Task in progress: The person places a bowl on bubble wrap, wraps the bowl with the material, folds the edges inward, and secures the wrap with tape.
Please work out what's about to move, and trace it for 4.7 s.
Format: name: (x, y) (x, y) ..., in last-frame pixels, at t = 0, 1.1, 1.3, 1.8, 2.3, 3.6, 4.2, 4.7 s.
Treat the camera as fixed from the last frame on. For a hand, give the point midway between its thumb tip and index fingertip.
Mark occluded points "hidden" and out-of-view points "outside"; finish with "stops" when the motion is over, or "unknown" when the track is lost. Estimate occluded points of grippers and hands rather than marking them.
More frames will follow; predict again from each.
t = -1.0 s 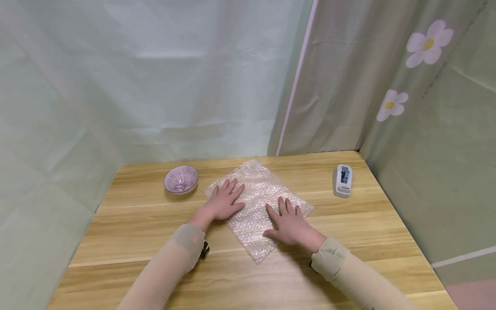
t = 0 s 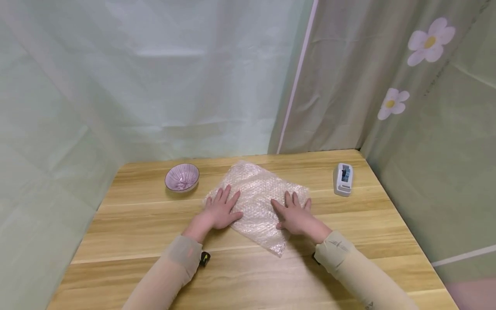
left hand: (233, 202) (230, 216) (231, 217) (231, 224) (224, 223) (151, 180) (164, 182) (166, 185)
right hand: (265, 214) (273, 203) (274, 202) (275, 210) (275, 210) unknown

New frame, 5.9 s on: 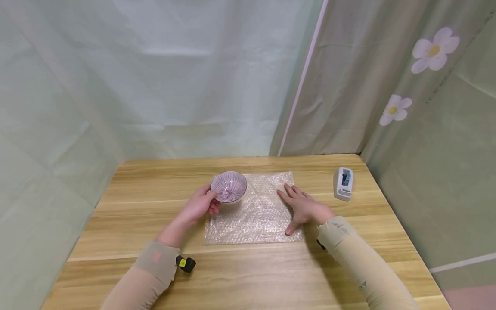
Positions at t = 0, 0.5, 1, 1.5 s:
purple striped bowl: (229, 187) (246, 190) (254, 193) (258, 195)
left hand: (211, 193) (228, 197) (236, 196) (239, 198)

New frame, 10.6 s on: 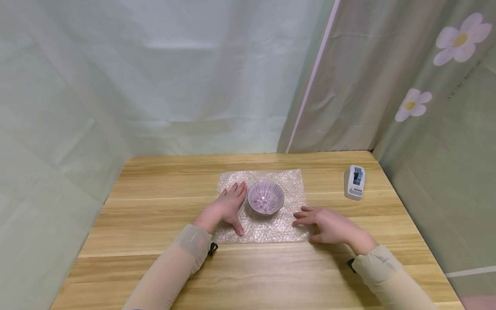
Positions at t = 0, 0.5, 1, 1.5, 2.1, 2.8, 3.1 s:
right hand: (294, 232) (294, 225) (293, 223) (292, 216) (291, 208) (281, 204) (276, 199)

